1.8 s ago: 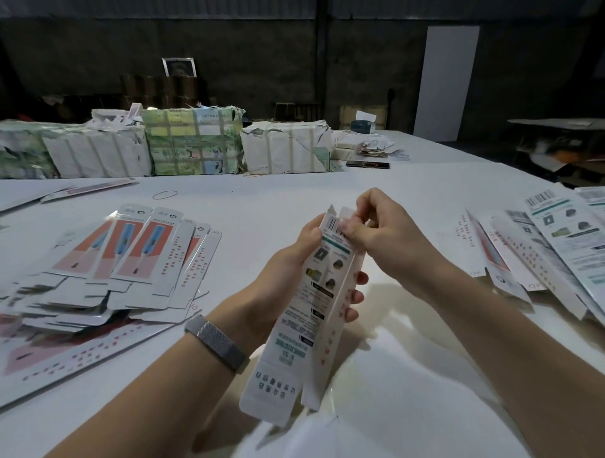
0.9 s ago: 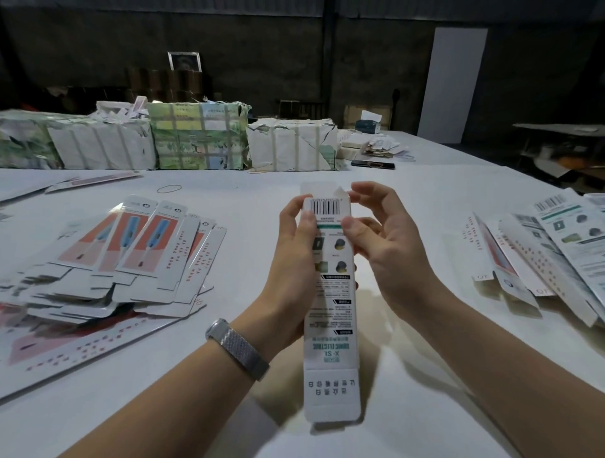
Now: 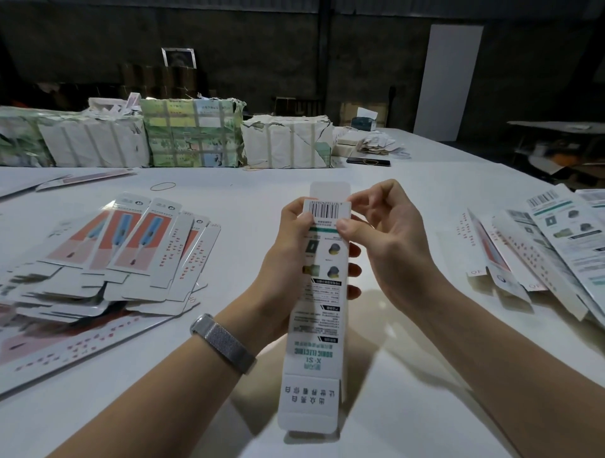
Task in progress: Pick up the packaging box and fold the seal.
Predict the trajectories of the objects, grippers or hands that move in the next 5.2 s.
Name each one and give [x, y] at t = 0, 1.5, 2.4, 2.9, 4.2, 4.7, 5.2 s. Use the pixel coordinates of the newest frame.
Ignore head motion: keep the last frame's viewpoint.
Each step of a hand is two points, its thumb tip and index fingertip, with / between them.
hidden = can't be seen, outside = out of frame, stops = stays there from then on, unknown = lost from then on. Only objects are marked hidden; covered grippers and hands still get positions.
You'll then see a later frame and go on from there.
white printed toothbrush packaging box: [320, 307] [336, 324] [325, 321] [374, 279] hidden hidden hidden
white printed toothbrush packaging box: hidden hidden hidden hidden hidden [168, 232] [224, 237]
left hand: [311, 211]/[332, 206] [341, 223]/[346, 195] [322, 215]/[335, 204] [336, 196]/[324, 166] [263, 230]/[279, 225] [187, 259]/[172, 240] [229, 206]/[227, 180]
right hand: [343, 223]/[373, 212] [353, 205]/[347, 217] [360, 185]/[322, 204] [333, 229]/[334, 193] [297, 211]/[283, 220] [283, 238]/[270, 247] [300, 226]/[289, 225]

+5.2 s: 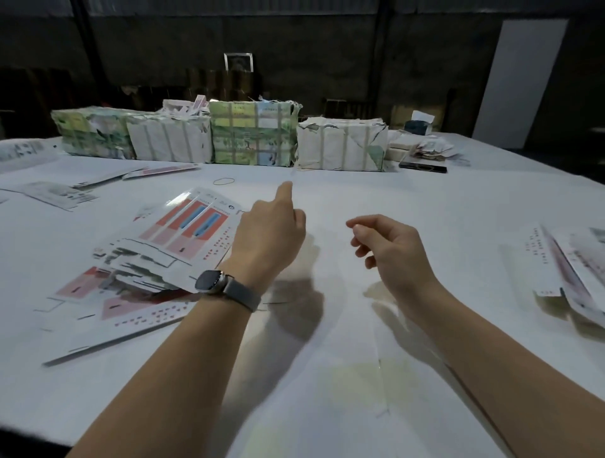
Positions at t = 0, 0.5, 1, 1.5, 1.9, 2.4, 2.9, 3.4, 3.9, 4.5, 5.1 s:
white printed toothbrush packaging box: [284, 231] [350, 269] [362, 295] [375, 305] [382, 293] [371, 297] [382, 308] [385, 307] [390, 315] [391, 329] [395, 329]
left hand: [291, 203]/[290, 179] [360, 234]/[371, 210] [361, 216]/[398, 248] [406, 249]/[428, 248] [380, 215]/[381, 186] [361, 225]/[371, 201] [375, 230]/[387, 206] [381, 225]/[394, 201] [382, 235]/[388, 201] [393, 240]/[401, 212] [406, 249]/[412, 201]
right hand: [357, 227]/[347, 225] [380, 220]/[397, 167] [387, 237]/[392, 199] [404, 211]/[435, 205] [417, 204]/[437, 182] [393, 223]/[400, 194] [409, 234]/[406, 201] [412, 233]/[448, 166] [412, 238]/[418, 182] [402, 217]/[395, 219] [413, 212]/[410, 223]

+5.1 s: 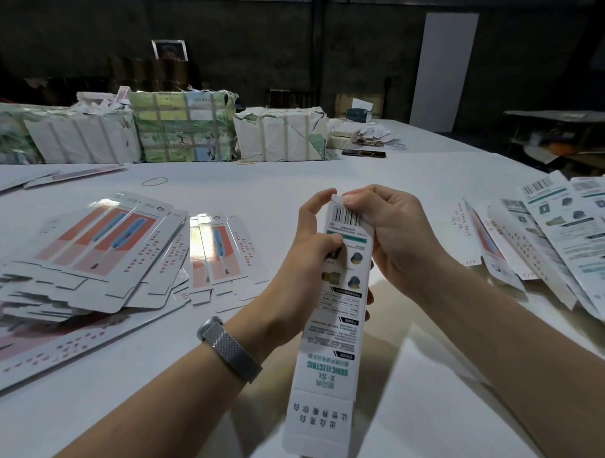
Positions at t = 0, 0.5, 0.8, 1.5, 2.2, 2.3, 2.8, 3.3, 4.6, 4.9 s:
white printed toothbrush packaging box: [333, 321] [325, 319] [319, 300] [601, 106] [584, 186] [582, 197] [570, 250] stops
white printed toothbrush packaging box: [222, 251] [222, 251] [222, 251] [222, 251] [222, 251] [222, 251] [214, 242] [259, 221] [310, 296] [319, 300]
left hand: [339, 237]/[341, 187] [324, 229]/[328, 199] [314, 213]/[317, 186] [318, 197]/[330, 170] [306, 223]/[316, 217] [292, 231]/[300, 220] [263, 255]/[234, 243] [257, 224]/[264, 171] [320, 205]/[361, 239] [327, 211]/[359, 235]
right hand: [344, 198]/[341, 210] [354, 178]/[326, 206] [377, 165]/[320, 179] [509, 149]/[517, 105] [440, 165]/[439, 164] [367, 184]/[365, 185] [311, 221]/[303, 223] [317, 211]/[313, 204] [337, 207]/[363, 185] [344, 204]/[369, 182]

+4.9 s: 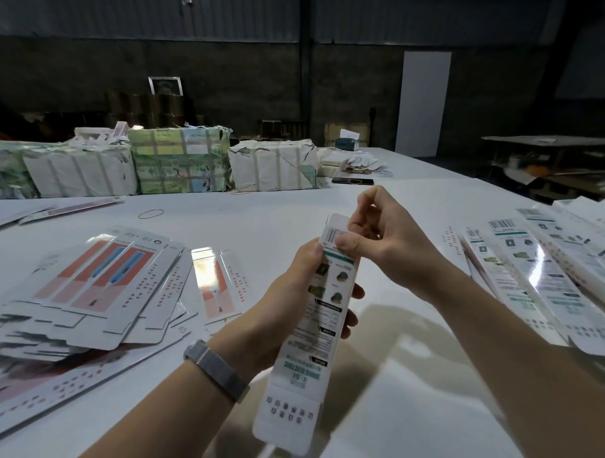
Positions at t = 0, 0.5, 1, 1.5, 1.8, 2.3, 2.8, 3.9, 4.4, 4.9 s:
white printed toothbrush packaging box: [314, 330] [314, 321] [313, 332] [315, 337] [314, 342] [322, 350] [326, 347] [322, 300] [550, 215] outside
white printed toothbrush packaging box: [220, 281] [220, 281] [220, 281] [220, 281] [220, 281] [220, 281] [220, 281] [220, 281] [220, 281] [247, 269]
left hand: [319, 244]/[350, 265] [297, 239]/[311, 219] [300, 241]/[308, 228] [306, 240]/[308, 223] [309, 239]/[316, 225] [321, 246]/[326, 231] [327, 248]/[326, 211] [294, 220]/[288, 177] [278, 276]/[268, 263] [268, 311]/[255, 287]
right hand: [334, 236]/[356, 216] [322, 232]/[345, 192] [327, 243]/[331, 220] [330, 245]/[354, 183] [333, 242]/[334, 206] [326, 235]/[323, 233] [338, 223]/[333, 234] [306, 237]/[303, 207] [497, 186]/[499, 151] [557, 207]/[565, 196]

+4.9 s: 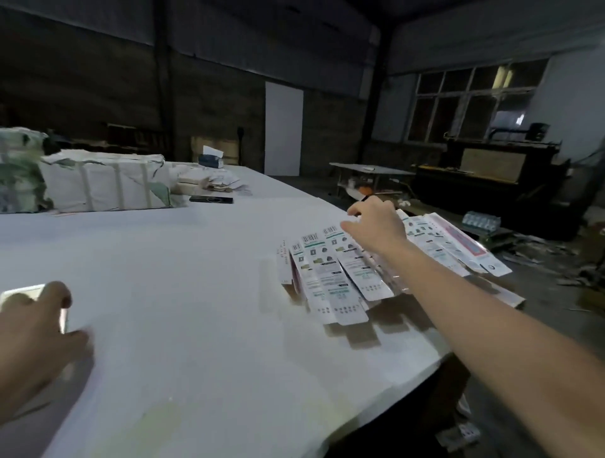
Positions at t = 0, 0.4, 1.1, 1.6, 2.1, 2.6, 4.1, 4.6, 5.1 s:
white printed toothbrush packaging box: [386, 255] [357, 259] hidden hidden hidden hidden hidden hidden hidden
white printed toothbrush packaging box: [33, 312] outside outside outside outside outside outside outside outside
left hand: [93, 355]/[75, 329] [69, 302]/[76, 235] [87, 256]/[146, 261] [112, 261]/[162, 271] [120, 262]/[175, 289] [117, 263]/[173, 286] [110, 267]/[134, 257] [124, 269]/[143, 257] [131, 269]/[145, 256]
right hand: [343, 222]/[349, 214] [145, 253]/[147, 235] [113, 309]/[125, 233] [135, 257]/[161, 266] [150, 247]/[168, 255] [147, 243]/[159, 236] [139, 271]/[153, 238] [151, 253]/[153, 224] [152, 262]/[144, 266]

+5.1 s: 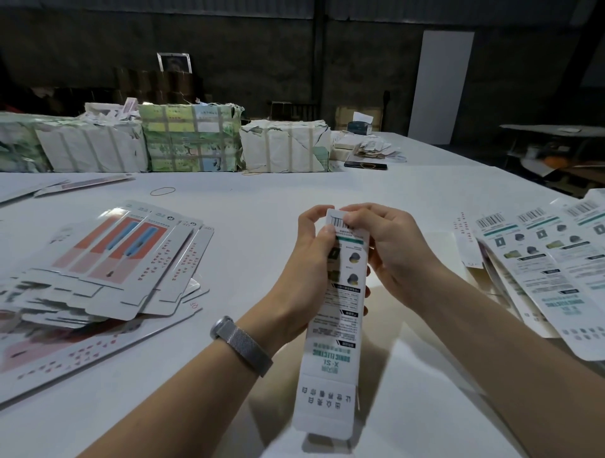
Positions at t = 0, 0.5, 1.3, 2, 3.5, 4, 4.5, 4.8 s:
white printed toothbrush packaging box: [336, 323] [335, 320] [330, 327] [322, 315] outside hidden hidden hidden
white printed toothbrush packaging box: [181, 267] [181, 267] [181, 267] [181, 267] hidden [173, 255] [191, 261] [287, 236]
left hand: [329, 221]/[340, 210] [334, 222]/[343, 185] [338, 226]/[344, 189] [323, 216]/[336, 203] [323, 251]/[325, 243] [208, 260]/[202, 232] [237, 241]/[236, 220] [285, 215]/[280, 164]
right hand: [344, 218]/[337, 221] [354, 202]/[340, 207] [355, 205]/[352, 222] [360, 185]/[326, 210] outside [291, 272]/[281, 265] [311, 262]/[301, 258] [333, 214]/[336, 190]

